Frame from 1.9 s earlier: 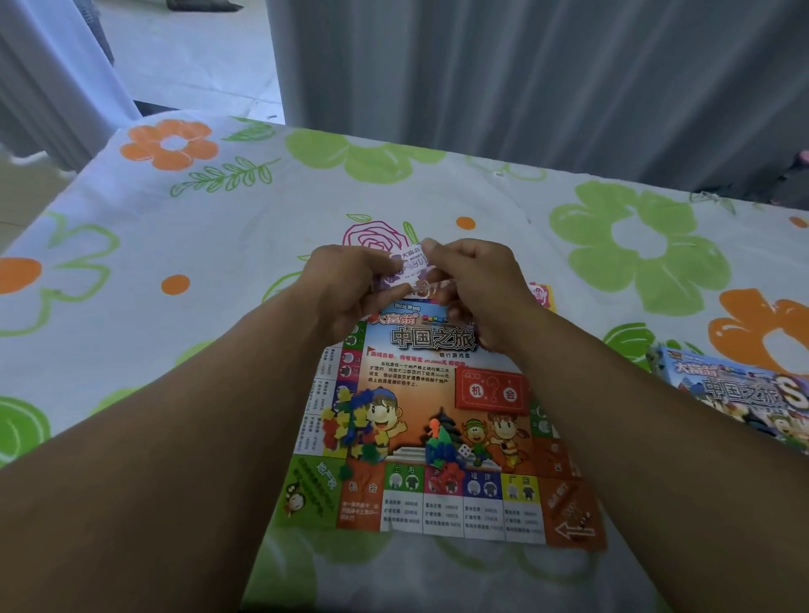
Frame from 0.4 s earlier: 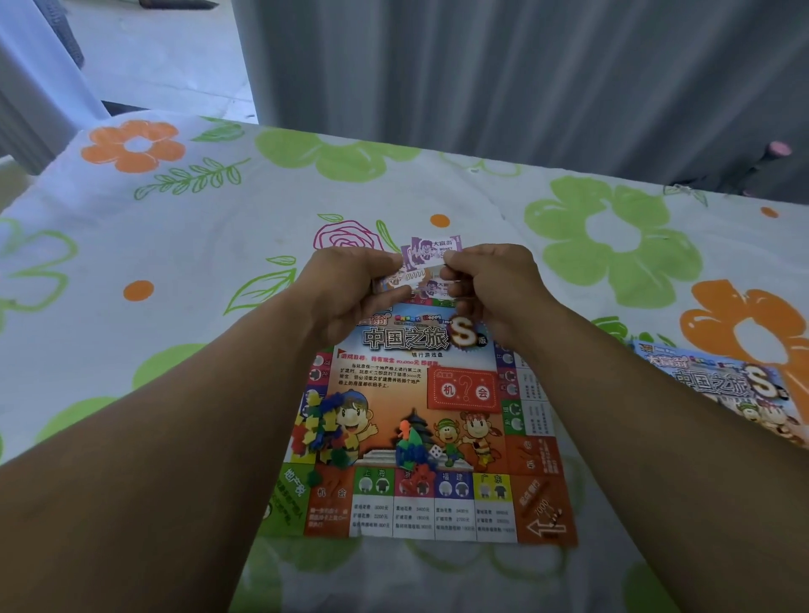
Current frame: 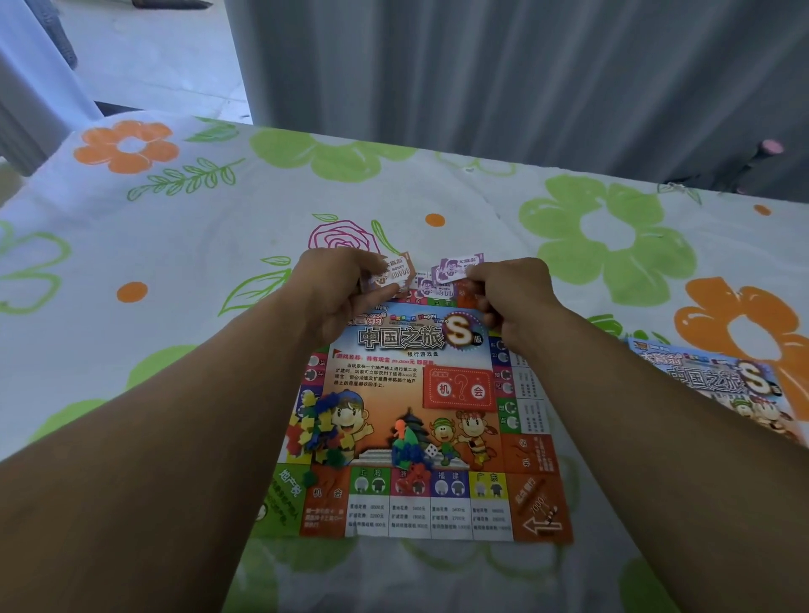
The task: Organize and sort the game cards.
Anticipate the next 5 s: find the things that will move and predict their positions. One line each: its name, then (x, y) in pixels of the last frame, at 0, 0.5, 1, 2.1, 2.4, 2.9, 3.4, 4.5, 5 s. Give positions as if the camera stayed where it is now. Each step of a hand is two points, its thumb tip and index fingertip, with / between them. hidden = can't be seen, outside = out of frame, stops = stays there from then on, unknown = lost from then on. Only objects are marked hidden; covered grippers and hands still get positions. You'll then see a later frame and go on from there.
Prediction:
stack of small game cards: (389, 272) (388, 270) (392, 274) (338, 254) (346, 264) (322, 263) (284, 265) (313, 264) (344, 273)
purple game card: (458, 268) (437, 286) stops
brown game card: (394, 270) (392, 269) (407, 267) (384, 284) (378, 287) stops
blue game card: hidden hidden hidden (346, 250) (359, 257) (345, 253) (348, 241) (389, 318) (386, 320)
brown game card: hidden hidden hidden hidden hidden hidden (285, 263) (314, 262) (356, 266)
left hand: (384, 272)/(386, 270) (373, 280)/(386, 271) (391, 275)/(395, 275) (330, 251)/(334, 253) (345, 256)/(348, 261) (318, 266)/(326, 261) (278, 255)/(282, 258) (302, 270)/(314, 264) (342, 268)/(346, 269)
right hand: (471, 279)/(474, 281) (463, 288)/(480, 289) (423, 259)/(426, 269) (418, 291)/(420, 290) (377, 241)/(383, 259) (364, 251)/(366, 259) (362, 250)/(360, 256) (418, 314)/(422, 318) (368, 269)/(377, 273)

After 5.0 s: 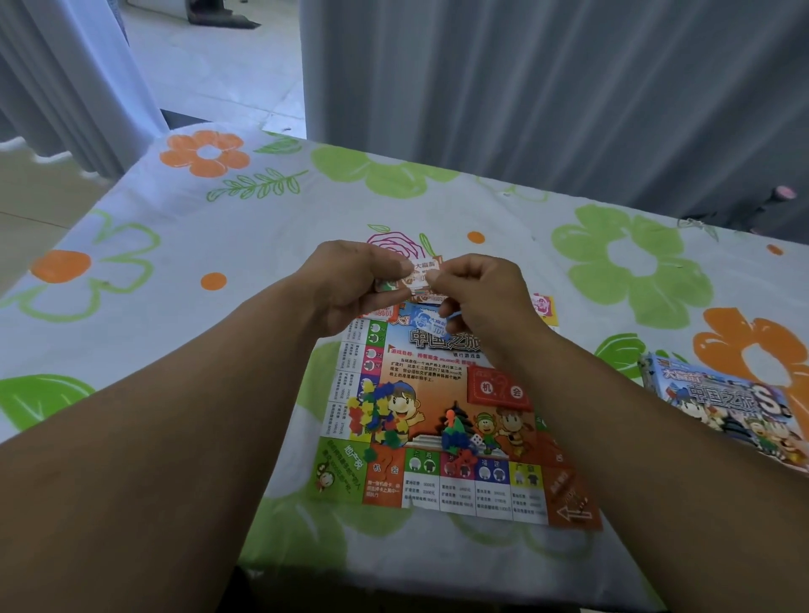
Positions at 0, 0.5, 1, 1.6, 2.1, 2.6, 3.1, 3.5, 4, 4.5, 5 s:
stack of small game cards: (407, 277) (424, 275) (443, 277) (417, 259) (414, 266) (429, 276) (469, 281) (487, 280) (488, 284) (473, 284) (407, 259)
brown game card: (421, 272) (445, 267) (485, 253) (497, 276) (436, 291) (443, 294) hidden hidden hidden hidden hidden
pink game card: hidden hidden (450, 276) (423, 257) (419, 264) (444, 270) (483, 276) (539, 279) (538, 303) stops
brown game card: hidden hidden hidden hidden hidden hidden hidden (496, 278) (496, 282) (495, 276) (451, 278)
left hand: (407, 273)/(408, 274) (413, 278)/(421, 272) (428, 280)/(432, 276) (406, 262)/(409, 259) (402, 270)/(402, 268) (426, 274)/(427, 274) (462, 278)/(467, 277) (474, 281)/(480, 279) (474, 286)/(479, 283) (465, 282)/(469, 281) (397, 262)/(395, 251)
right hand: (430, 275)/(436, 279) (461, 269)/(458, 277) (490, 261)/(485, 269) (500, 280)/(508, 293) (440, 287)/(453, 305) (451, 261)/(457, 279) (496, 264)/(502, 280) (546, 284)/(548, 288) (546, 288)/(561, 303) (506, 275)/(506, 287) (466, 285)/(463, 290)

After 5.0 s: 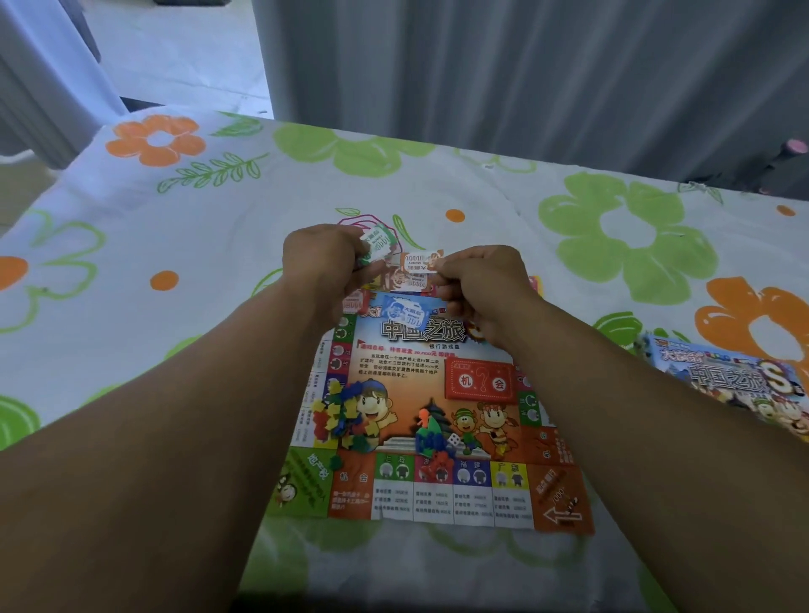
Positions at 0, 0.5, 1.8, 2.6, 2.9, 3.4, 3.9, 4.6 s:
stack of small game cards: (374, 244) (376, 252) (317, 244) (362, 256) (384, 256) (412, 263) (403, 262) (373, 252)
brown game card: (422, 263) (408, 279) stops
green game card: (378, 241) (381, 249) (351, 265) hidden hidden hidden hidden hidden
purple game card: hidden hidden (319, 240) (394, 241) (457, 261) (453, 278) stops
brown game card: hidden hidden hidden (363, 255) (387, 255) (418, 261) (424, 252) (426, 248)
left hand: (362, 248)/(361, 236) (370, 255)/(369, 248) (303, 251)/(307, 236) (355, 258)/(357, 251) (378, 257)/(378, 250) (406, 262)/(404, 262) (397, 267)/(405, 261) (361, 254)/(361, 256)
right hand: (441, 269)/(438, 275) (423, 252)/(431, 275) (370, 276)/(371, 279) (412, 240)/(412, 246) (472, 259)/(477, 266) (460, 245)/(469, 268) (439, 249)/(443, 262) (437, 253)/(439, 264)

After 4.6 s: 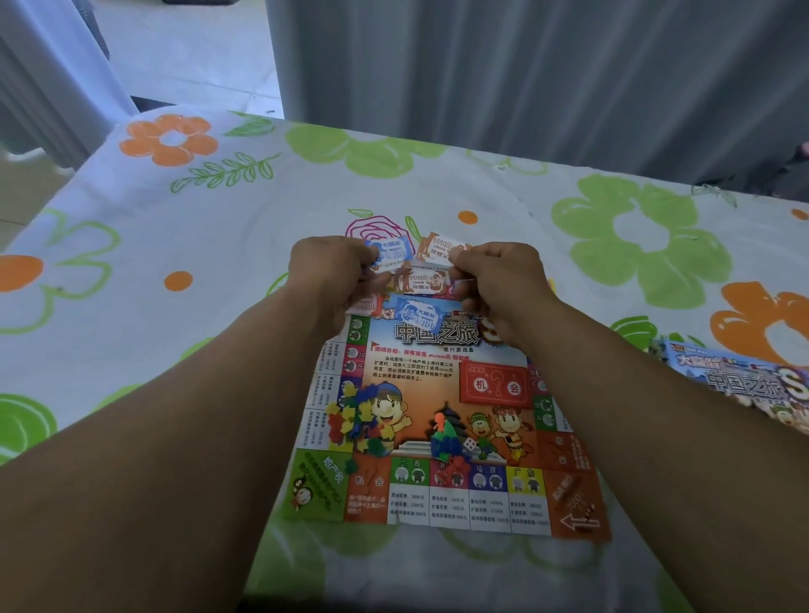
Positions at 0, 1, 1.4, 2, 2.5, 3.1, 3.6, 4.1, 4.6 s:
stack of small game cards: (388, 254) (397, 268) (380, 252) (386, 255) (402, 263) (392, 262) (387, 260) (393, 271) (385, 260)
brown game card: (442, 250) (424, 281) (424, 281) (424, 281) (424, 281) (424, 281) hidden hidden hidden
blue game card: (393, 252) (415, 250) (417, 306) (419, 311) (419, 312) (419, 312) (419, 312) (419, 312) hidden
brown game card: hidden (400, 269) (384, 251) (390, 254) (407, 261) (435, 249) (419, 278) stops
blue game card: hidden hidden hidden hidden hidden (397, 261) (391, 257) (412, 258) (427, 298)
left hand: (376, 256)/(376, 258) (393, 263)/(393, 263) (372, 260)/(374, 251) (380, 257)/(379, 253) (395, 266)/(394, 266) (385, 264)/(387, 263) (379, 261)/(378, 265) (391, 266)/(392, 265) (378, 263)/(376, 256)
right hand: (452, 255)/(454, 267) (434, 257)/(436, 264) (437, 322)/(442, 316) (418, 337)/(446, 315) (436, 262)/(445, 285) (456, 264)/(453, 261) (437, 264)/(449, 285) (427, 262)/(433, 269) (446, 306)/(447, 310)

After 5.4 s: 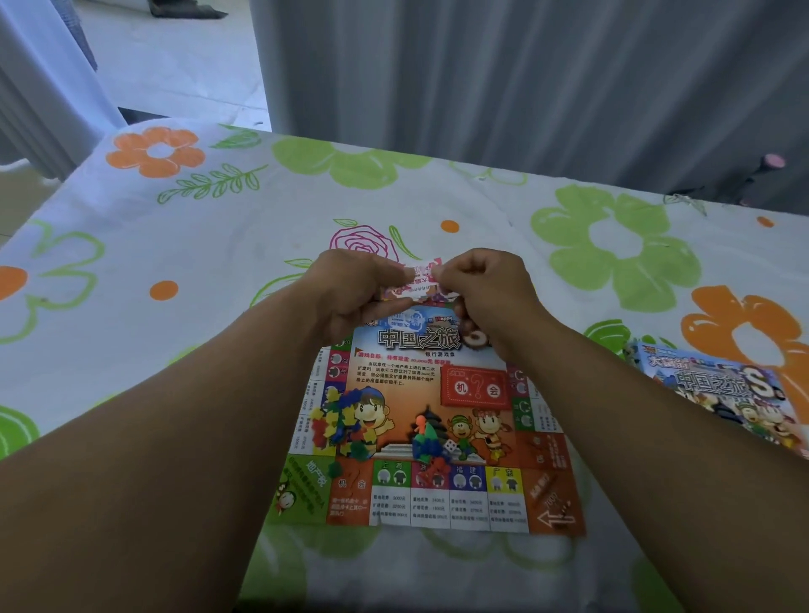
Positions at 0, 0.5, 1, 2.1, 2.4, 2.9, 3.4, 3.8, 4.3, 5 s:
stack of small game cards: (412, 283) (440, 284) (449, 284) (411, 282) (368, 272) (360, 270) (375, 279) (340, 264) (303, 259) (345, 269)
pink game card: (425, 276) (513, 285) (513, 295) hidden hidden (515, 296) stops
brown game card: hidden (445, 283) (455, 282) (430, 273) (426, 262) (403, 285) stops
red-orange game card: hidden hidden hidden hidden (372, 271) (366, 268) (384, 274) (382, 263) (338, 307) (343, 313)
blue game card: hidden hidden hidden hidden hidden hidden hidden (343, 263) (309, 257) (361, 261)
left hand: (411, 281)/(409, 282) (434, 284)/(435, 281) (441, 290)/(443, 286) (408, 276)/(409, 285) (361, 270)/(363, 274) (354, 267)/(356, 273) (376, 266)/(376, 275) (335, 263)/(334, 269) (297, 259)/(295, 262) (345, 272)/(352, 270)
right hand: (436, 268)/(445, 281) (529, 279)/(531, 291) (514, 274)/(521, 291) (442, 272)/(442, 285) (439, 264)/(442, 277) (418, 272)/(426, 294) (397, 265)/(404, 276) (396, 263)/(402, 271) (357, 313)/(375, 301) (380, 261)/(382, 274)

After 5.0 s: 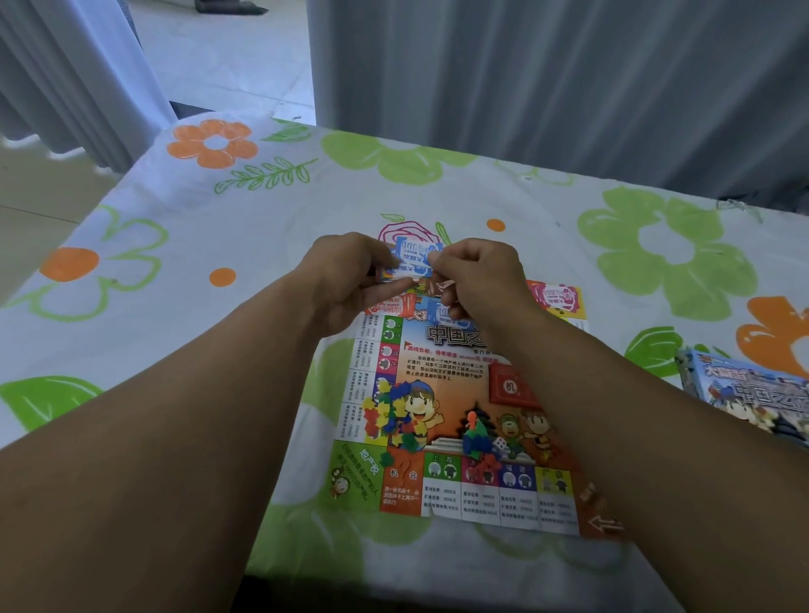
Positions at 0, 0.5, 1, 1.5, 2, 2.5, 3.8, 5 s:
stack of small game cards: (398, 263) (423, 270) (433, 273) (424, 262) (442, 273) (445, 274) (483, 282) (473, 279)
blue game card: (413, 255) (446, 259) (453, 261) (450, 313) stops
pink game card: hidden (424, 271) (434, 274) (427, 261) (452, 260) (499, 257) hidden hidden
yellow game card: hidden hidden hidden hidden (441, 279) (449, 272) (497, 279) (497, 270)
left hand: (399, 265)/(404, 264) (423, 257)/(421, 264) (432, 261)/(430, 269) (422, 255)/(419, 258) (439, 269)/(437, 273) (442, 270)/(442, 272) (485, 283)/(485, 279) (474, 266)/(472, 272)
right hand: (434, 256)/(435, 269) (463, 264)/(464, 270) (471, 265)/(469, 274) (470, 313)/(475, 324) (469, 262)/(474, 280) (505, 272)/(514, 272) (513, 262)/(516, 283) (513, 268)/(514, 278)

